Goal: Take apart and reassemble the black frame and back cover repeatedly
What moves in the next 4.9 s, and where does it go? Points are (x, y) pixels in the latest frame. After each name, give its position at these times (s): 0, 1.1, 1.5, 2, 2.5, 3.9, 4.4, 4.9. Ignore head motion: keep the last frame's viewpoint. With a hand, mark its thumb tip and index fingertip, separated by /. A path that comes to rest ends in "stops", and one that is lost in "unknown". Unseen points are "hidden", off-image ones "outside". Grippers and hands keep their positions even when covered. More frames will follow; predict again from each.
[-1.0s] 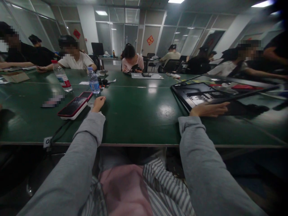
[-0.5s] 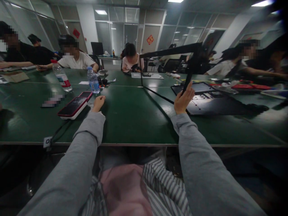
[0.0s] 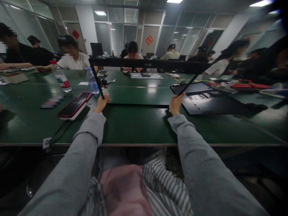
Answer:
black rectangular bezel frame: (142, 83) (137, 97) (137, 99) (137, 99) (137, 99) (136, 98) (137, 93) (138, 80)
black plastic back cover: (206, 98) (206, 98) (206, 98) (206, 98) (206, 98) (206, 98) (189, 95) (174, 92)
left hand: (109, 93)/(108, 95) (108, 101)/(107, 100) (109, 102)/(108, 102) (108, 101)/(108, 102) (108, 101)/(108, 102) (120, 108)/(117, 105) (118, 102)/(114, 101) (114, 96)/(111, 97)

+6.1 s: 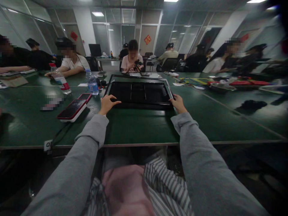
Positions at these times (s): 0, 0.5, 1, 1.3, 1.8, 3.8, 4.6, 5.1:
black rectangular bezel frame: (139, 89) (139, 93) (139, 94) (135, 95) (135, 95) (135, 98) (168, 96) (195, 94)
black plastic back cover: (139, 94) (139, 94) (139, 95) (135, 96) (135, 96) (135, 98) (168, 96) (195, 95)
left hand: (120, 101)/(116, 99) (121, 105)/(117, 103) (110, 100)/(107, 96) (105, 99)/(105, 99) (105, 99)/(104, 99) unknown
right hand: (169, 95)/(171, 94) (171, 102)/(171, 98) (170, 102)/(171, 98) (165, 101)/(167, 98) stops

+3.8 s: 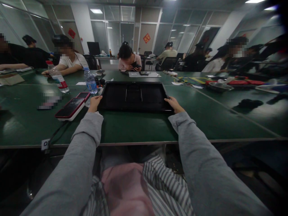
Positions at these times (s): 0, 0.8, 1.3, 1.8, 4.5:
black rectangular bezel frame: (134, 97) (167, 95) (194, 93) (199, 90) (136, 97)
black plastic back cover: (134, 97) (167, 95) (194, 94) stops

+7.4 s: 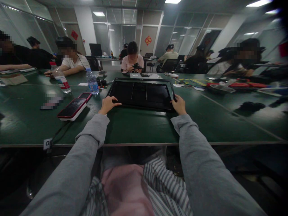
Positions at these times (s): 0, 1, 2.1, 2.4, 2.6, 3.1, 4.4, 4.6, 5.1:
black rectangular bezel frame: (142, 93) (140, 95) (137, 96) stops
right hand: (172, 98)/(174, 95) (170, 104)/(171, 98) (168, 101)/(168, 97) (167, 101)/(168, 97) (168, 101)/(169, 98) (168, 101)/(168, 98) (167, 101)/(168, 97) (166, 100)/(168, 95) (163, 102)/(166, 96)

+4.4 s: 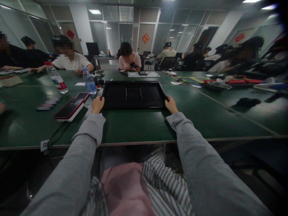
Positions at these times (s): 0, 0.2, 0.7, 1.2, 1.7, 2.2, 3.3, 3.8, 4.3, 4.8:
black rectangular bezel frame: (134, 94) (133, 94) (133, 95) (132, 96) (133, 96) (168, 91) hidden hidden (131, 91) (132, 96)
black plastic back cover: (134, 95) (133, 95) (133, 96) (132, 96) (133, 97) (168, 91) (194, 93) stops
right hand: (165, 99)/(166, 95) (164, 98)/(165, 93) (161, 100)/(164, 94) (162, 98)/(164, 96) (164, 100)/(164, 95) (185, 102)/(191, 98) unknown

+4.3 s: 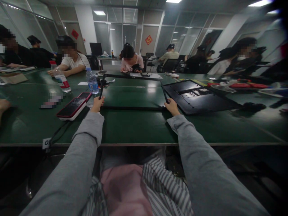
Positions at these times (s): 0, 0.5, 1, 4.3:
black rectangular bezel frame: (134, 92) (134, 97) (135, 99) (136, 97)
right hand: (164, 102)/(167, 98) (164, 103)/(164, 99) (166, 104)/(164, 100) (190, 104)/(201, 98)

